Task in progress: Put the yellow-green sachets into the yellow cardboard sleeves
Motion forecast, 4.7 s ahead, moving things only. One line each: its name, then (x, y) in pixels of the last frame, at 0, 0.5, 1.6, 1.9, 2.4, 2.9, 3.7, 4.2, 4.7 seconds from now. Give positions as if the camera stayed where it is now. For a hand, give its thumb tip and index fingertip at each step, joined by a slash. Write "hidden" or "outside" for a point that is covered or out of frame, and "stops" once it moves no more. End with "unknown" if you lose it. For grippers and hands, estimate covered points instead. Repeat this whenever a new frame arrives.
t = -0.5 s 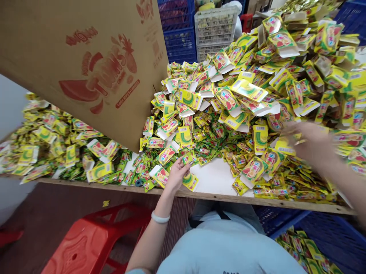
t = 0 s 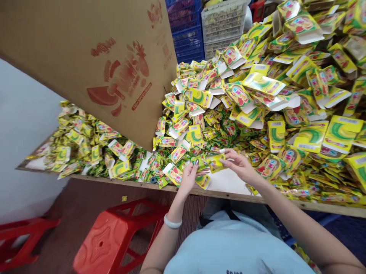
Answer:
bunch of yellow-green sachets: (210, 164) (213, 165) (225, 170) (227, 175) hidden hidden hidden hidden hidden
bunch of yellow-green sachets: hidden hidden hidden hidden hidden hidden (214, 170) (229, 163) (235, 155)
yellow cardboard sleeve: (202, 181) hidden (216, 173) (219, 180) (232, 182) hidden hidden hidden hidden
yellow cardboard sleeve: (173, 174) (173, 174) (173, 174) (173, 174) (173, 174) (173, 174) (173, 174) (179, 178) (209, 177)
right hand: (220, 161)/(218, 163) (216, 168)/(209, 161) (231, 168)/(223, 170) (228, 173)/(229, 175) (250, 181)/(248, 187) unknown

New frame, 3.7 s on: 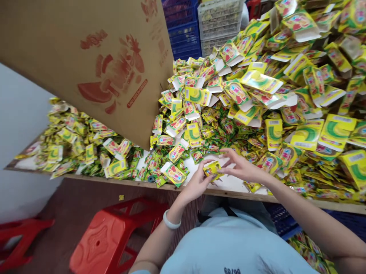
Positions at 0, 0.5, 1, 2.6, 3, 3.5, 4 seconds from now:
bunch of yellow-green sachets: (212, 168) (227, 161) (233, 154) hidden hidden hidden hidden
bunch of yellow-green sachets: hidden hidden hidden hidden hidden (214, 160) (232, 165)
yellow cardboard sleeve: (174, 174) (176, 177) (207, 176) (308, 139) hidden hidden hidden
yellow cardboard sleeve: (177, 152) (177, 152) (177, 152) (177, 152) (177, 152) (177, 152) (194, 152)
left hand: (218, 176)/(215, 162) (174, 168)/(156, 165) (212, 174)/(211, 167) (222, 151)/(228, 147) (204, 156)/(206, 156) (215, 161)/(214, 160) (200, 155)/(193, 149)
right hand: (217, 170)/(214, 161) (232, 165)/(229, 166) (232, 157)/(230, 155) (276, 151)/(275, 151) (241, 150)/(240, 149) (225, 164)/(226, 151) (229, 167)/(227, 166)

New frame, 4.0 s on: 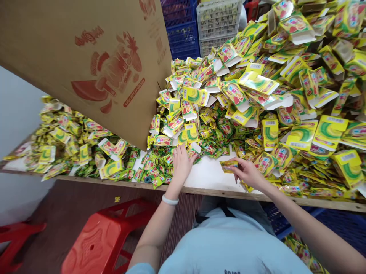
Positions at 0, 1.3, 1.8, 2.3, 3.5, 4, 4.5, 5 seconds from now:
bunch of yellow-green sachets: (229, 165) (222, 176) hidden hidden hidden hidden hidden hidden
bunch of green sachets: hidden hidden hidden hidden (213, 170) (216, 178) (220, 171) (232, 168)
yellow cardboard sleeve: (192, 152) (216, 180) (225, 179) hidden hidden hidden hidden hidden
yellow cardboard sleeve: (192, 133) (192, 133) (192, 133) (192, 133) (192, 133) (192, 133) (194, 146) (197, 156)
left hand: (198, 155)/(191, 150) (226, 191)/(220, 162) (237, 197)/(230, 164) (207, 135)/(205, 129) (209, 164)/(213, 162) (219, 184)/(214, 170) (196, 150)/(189, 141) (191, 157)/(200, 147)
right hand: (227, 168)/(224, 167) (224, 177)/(225, 185) (230, 186)/(229, 192) unknown

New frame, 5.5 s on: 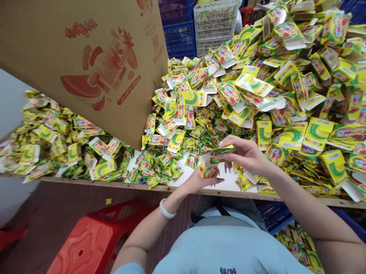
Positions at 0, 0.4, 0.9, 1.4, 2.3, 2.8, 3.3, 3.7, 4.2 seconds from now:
bunch of green sachets: (220, 155) (217, 164) hidden hidden hidden hidden hidden hidden hidden
bunch of yellow-green sachets: hidden hidden hidden hidden (225, 155) (220, 163) (235, 186) (296, 202) (302, 177)
yellow cardboard sleeve: (209, 167) (210, 173) (217, 178) (297, 144) hidden hidden hidden hidden hidden
yellow cardboard sleeve: (259, 165) (259, 165) (259, 165) (259, 165) (259, 165) (259, 165) (259, 165) (264, 179) (254, 176)
left hand: (223, 180)/(214, 177) (222, 190)/(215, 183) (232, 202)/(231, 183) (192, 166)/(195, 157) (200, 163)/(203, 156) (207, 162)/(211, 157) (229, 180)/(235, 175) (256, 172)/(264, 175) (246, 176)/(256, 170)
right hand: (225, 157)/(220, 152) (221, 170)/(214, 168) (228, 185)/(228, 190) (265, 152)/(273, 156) (235, 155)/(232, 155) (232, 156)/(227, 155) (235, 185)/(231, 171) (301, 205)/(292, 200) (297, 181)/(301, 187)

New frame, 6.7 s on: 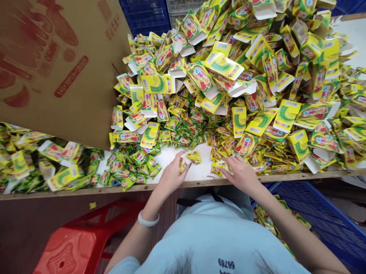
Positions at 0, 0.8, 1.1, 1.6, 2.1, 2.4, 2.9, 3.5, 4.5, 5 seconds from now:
bunch of yellow sachets: (218, 166) (203, 154) (205, 156) (267, 167) (271, 162) (222, 156) (220, 176) hidden hidden hidden
bunch of yellow-green sachets: hidden hidden hidden hidden hidden hidden hidden hidden (210, 152) (243, 157)
yellow cardboard sleeve: (246, 146) (246, 146) (246, 146) (248, 142) (216, 150) (214, 174) (216, 183) (206, 193) hidden hidden
left hand: (193, 169)/(191, 156) (190, 150)/(191, 146) (201, 156)/(201, 151) (243, 151)/(257, 150) (226, 155)/(221, 143) (229, 183)/(222, 161) (226, 194)/(217, 157) (212, 204)/(209, 167) (203, 152)/(208, 149) (234, 147)/(240, 146)
right hand: (220, 168)/(221, 164) (211, 155)/(216, 155) (208, 159)/(214, 160) (265, 167)/(268, 170) (274, 162)/(270, 161) (230, 162)/(225, 158) (228, 179)/(225, 184) (211, 193)/(212, 204) (220, 153)/(218, 154) (243, 161)/(239, 156)

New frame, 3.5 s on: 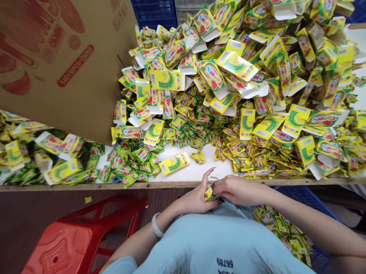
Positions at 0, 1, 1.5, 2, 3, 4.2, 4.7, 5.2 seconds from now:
bunch of yellow-green sachets: hidden (216, 152) (251, 158) (276, 165) (223, 182) hidden hidden hidden
yellow cardboard sleeve: (247, 123) (247, 123) (247, 123) hidden hidden (195, 174) (241, 180) outside
yellow cardboard sleeve: (174, 163) (174, 163) (174, 163) (174, 163) (174, 163) (168, 150) (236, 169) hidden
left hand: (217, 205)/(215, 168) (209, 152)/(214, 149) (242, 149)/(248, 148) unknown
right hand: (217, 194)/(218, 205) (228, 154)/(225, 155) (251, 163)/(246, 157) (275, 168)/(270, 165) (227, 183)/(225, 191) (202, 164)/(201, 167) (230, 168)/(231, 152) unknown

